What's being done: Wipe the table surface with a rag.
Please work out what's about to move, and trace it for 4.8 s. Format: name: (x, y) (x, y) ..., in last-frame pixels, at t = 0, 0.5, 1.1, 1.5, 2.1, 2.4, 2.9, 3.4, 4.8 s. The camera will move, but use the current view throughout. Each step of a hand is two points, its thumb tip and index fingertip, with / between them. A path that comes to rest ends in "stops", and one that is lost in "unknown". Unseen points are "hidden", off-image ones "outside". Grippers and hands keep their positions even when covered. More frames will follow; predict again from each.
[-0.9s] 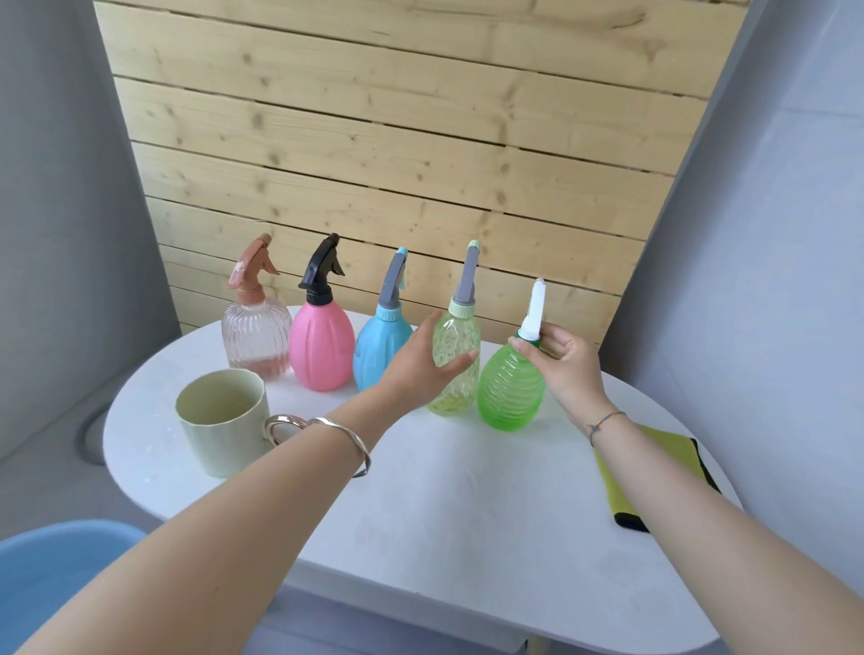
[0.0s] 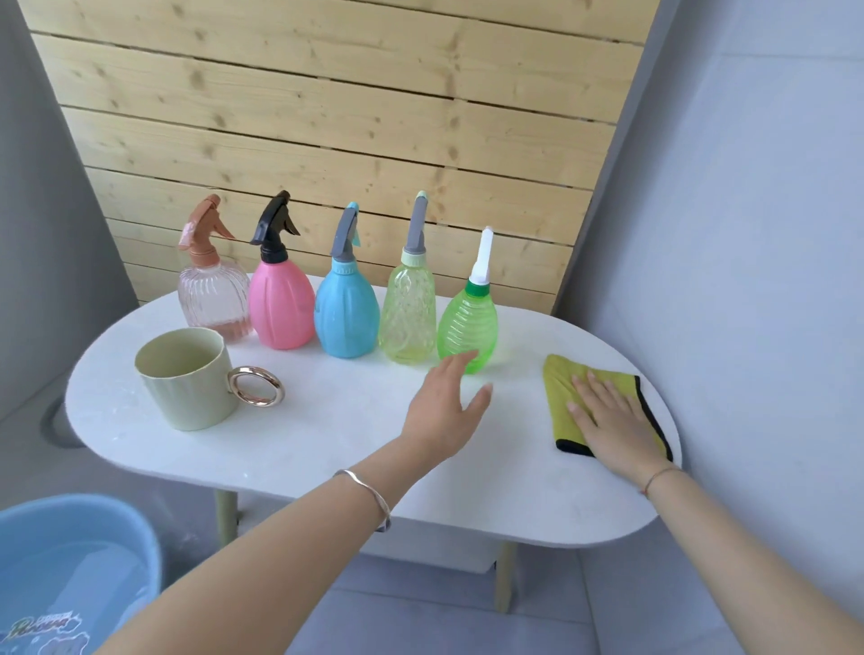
yellow-green rag with black trim: (602, 408) (587, 469) (480, 425) (373, 406) (326, 407) (230, 405) (97, 382) (88, 378) (272, 437)
pale green mug with gold ring handle: (186, 378) (186, 378) (186, 378) (186, 378) (138, 377) outside outside outside (164, 362)
left hand: (486, 380)/(473, 344) (552, 463)/(534, 416) (339, 375)/(346, 383) (267, 380)/(277, 379) (176, 388)/(195, 410) outside/(21, 430) outside outside (190, 381)/(191, 384)
right hand: (572, 402)/(574, 374) (566, 451)/(566, 413) (441, 413)/(465, 376) (343, 399)/(372, 364) (305, 403)/(327, 360) (208, 403)/(239, 360) (71, 384)/(103, 346) (67, 385)/(87, 346) (264, 428)/(285, 385)

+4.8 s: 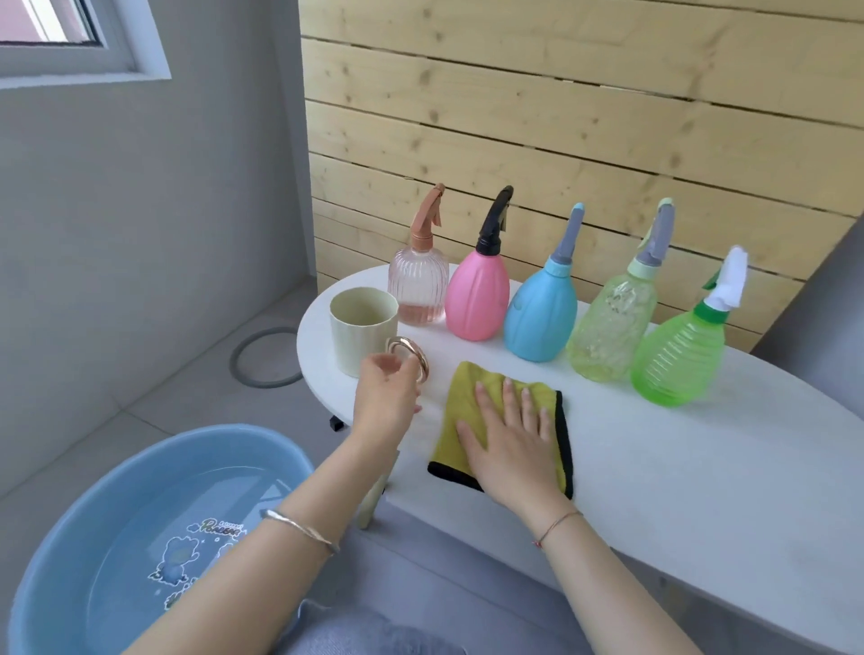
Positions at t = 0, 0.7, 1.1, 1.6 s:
yellow-green rag with black trim: (502, 428) (583, 465) (719, 540) (822, 525)
left hand: (415, 355)/(409, 358) (579, 441)/(568, 394) (713, 515)/(695, 454) (810, 493)/(779, 437)
right hand: (464, 415)/(481, 376) (596, 442)/(603, 405) (736, 517)/(739, 471) (841, 499)/(828, 460)

